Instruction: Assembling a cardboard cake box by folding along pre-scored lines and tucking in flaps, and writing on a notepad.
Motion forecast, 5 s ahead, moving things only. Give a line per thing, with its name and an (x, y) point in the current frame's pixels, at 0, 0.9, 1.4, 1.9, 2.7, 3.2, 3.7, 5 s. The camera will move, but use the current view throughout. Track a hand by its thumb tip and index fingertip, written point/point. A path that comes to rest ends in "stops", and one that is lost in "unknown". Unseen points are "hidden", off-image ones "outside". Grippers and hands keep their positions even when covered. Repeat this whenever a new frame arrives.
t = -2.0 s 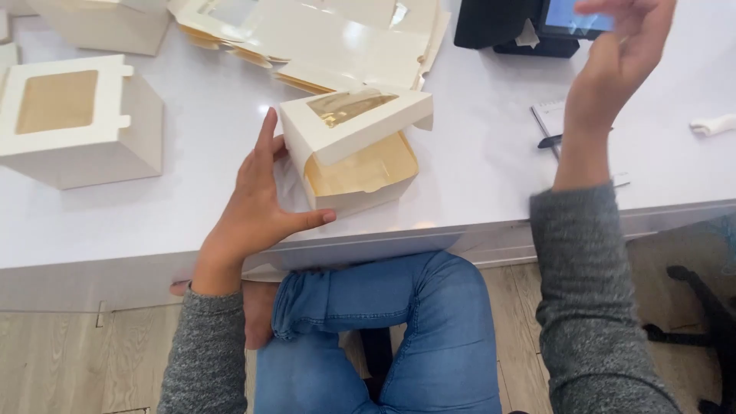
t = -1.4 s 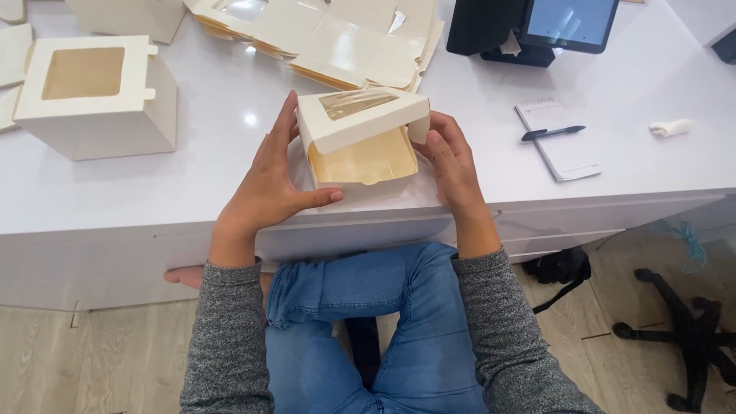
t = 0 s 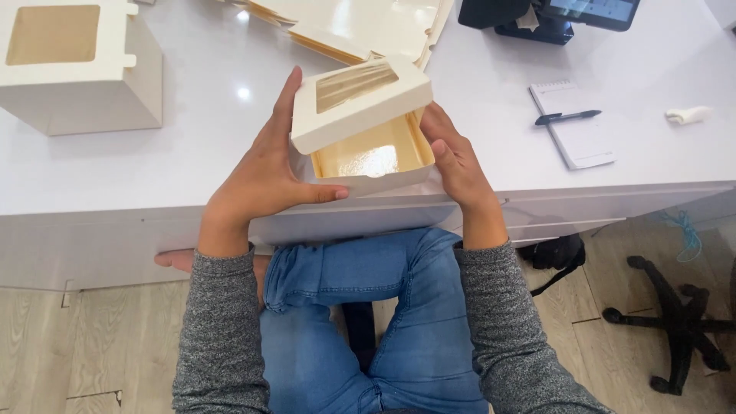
white cardboard cake box with window lid: (366, 127) (375, 123) (374, 113) (374, 114) (373, 114) (360, 123) (368, 124) (387, 141)
right hand: (435, 140)/(408, 100) (494, 45)/(516, 10) (525, 4)/outside outside (453, 114)/(444, 79) (421, 141)/(423, 111) (423, 154)/(438, 111) (428, 170)/(439, 100)

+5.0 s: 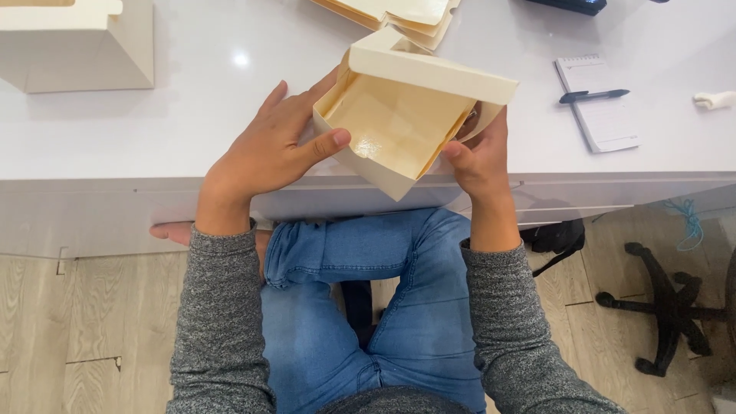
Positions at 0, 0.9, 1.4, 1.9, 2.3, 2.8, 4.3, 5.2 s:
white cardboard cake box with window lid: (403, 115) (413, 99) (391, 96) (395, 101) (392, 101) (376, 109) (405, 115) (405, 116)
left hand: (348, 127)/(350, 65) (349, 130)/(352, 71) (347, 127)/(344, 62) (330, 121)/(318, 69) (307, 110)/(322, 52) (321, 121)/(283, 27) (349, 146)/(339, 72) (338, 131)/(335, 71)
right hand: (447, 149)/(462, 70) (458, 129)/(462, 69) (432, 136)/(467, 60) (452, 134)/(463, 55) (447, 132)/(453, 63) (436, 132)/(440, 70) (477, 93)/(452, 54) (471, 101)/(446, 61)

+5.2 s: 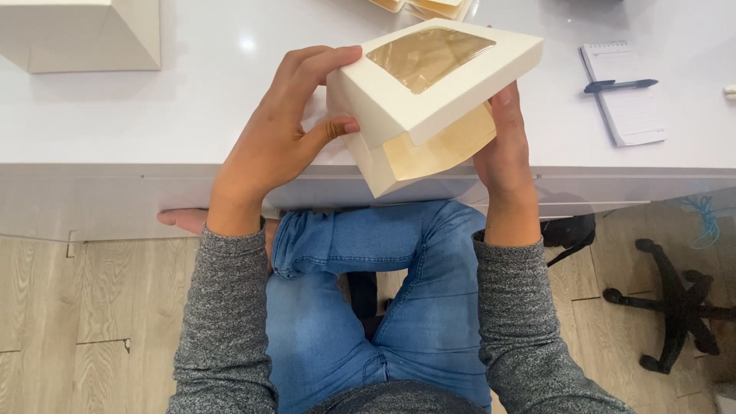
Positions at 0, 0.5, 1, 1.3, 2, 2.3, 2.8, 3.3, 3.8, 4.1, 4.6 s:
white cardboard cake box with window lid: (425, 103) (441, 103) (486, 258) outside outside outside outside outside (476, 372) (428, 150) (418, 61)
black ballpoint pen: (621, 85) (621, 85) (621, 85) (621, 85) (621, 85) (621, 85) (621, 85) (621, 85) (621, 85) (592, 102) (677, 44)
left hand: (354, 118)/(353, 53) (377, 149)/(370, 45) (419, 310)/(409, 172) outside outside outside outside outside outside/(435, 334) (408, 175)/(394, 114) (416, 101)/(395, 34)
right hand: (498, 88)/(471, 44) (513, 105)/(503, 36) (502, 308)/(577, 186) outside/(721, 396) outside outside outside outside (703, 193)/(696, 168) (614, 100)/(602, 100) (639, 48)/(658, 50)

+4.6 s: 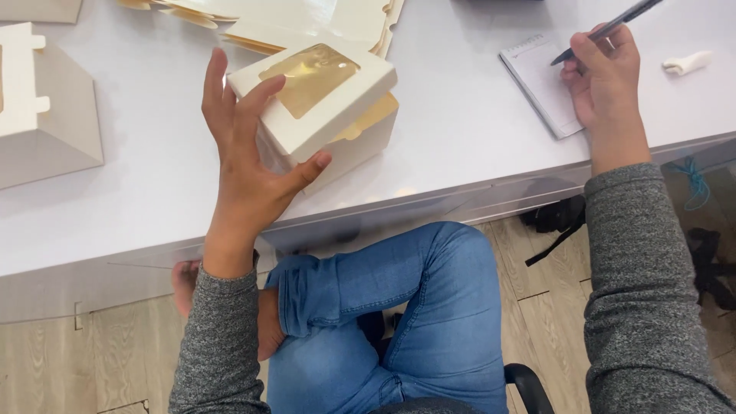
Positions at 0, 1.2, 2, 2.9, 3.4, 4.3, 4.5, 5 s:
white cardboard cake box with window lid: (320, 113) (332, 101) stops
black ballpoint pen: (607, 29) (569, 40) (572, 41) stops
left hand: (327, 150)/(290, 92) (340, 165)/(294, 79) stops
right hand: (573, 37)/(593, 36) (533, 38)/(547, 42) (533, 38)/(548, 41) (533, 41)/(548, 44) (538, 35)/(554, 41) stops

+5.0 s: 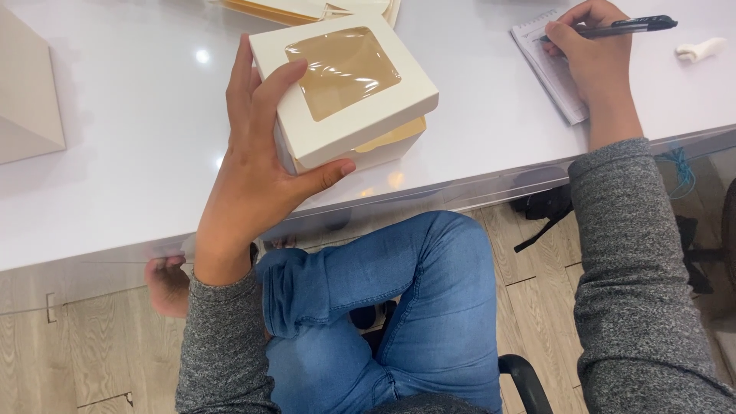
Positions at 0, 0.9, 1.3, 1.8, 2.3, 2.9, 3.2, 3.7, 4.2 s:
black ballpoint pen: (608, 30) (617, 28) (618, 26) (619, 25) (616, 27) (624, 31) (615, 31) stops
right hand: (549, 23)/(561, 28) (555, 22)/(569, 29) (556, 19)/(567, 27) (558, 18)/(572, 25) (561, 19)/(576, 19) (559, 25)/(572, 33) (547, 29)/(558, 34) stops

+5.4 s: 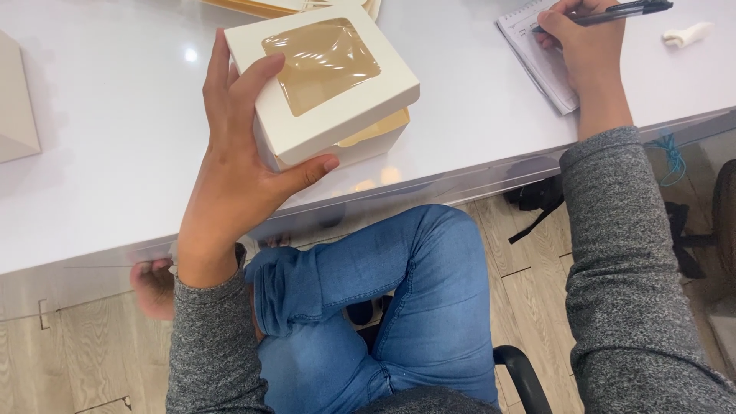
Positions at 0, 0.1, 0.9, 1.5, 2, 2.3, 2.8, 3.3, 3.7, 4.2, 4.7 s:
black ballpoint pen: (603, 16) (605, 16) (607, 15) (606, 16) (607, 15) (621, 12) (616, 14) (609, 14) stops
right hand: (541, 15)/(551, 22) (539, 15)/(550, 22) (543, 13)/(558, 18) (546, 12)/(559, 17) (548, 11)/(559, 16) (557, 7)/(573, 9) (554, 9)/(570, 6) (554, 8)/(566, 5) (553, 7)/(567, 5) (555, 4)/(569, 3) (556, 0)/(573, 1)

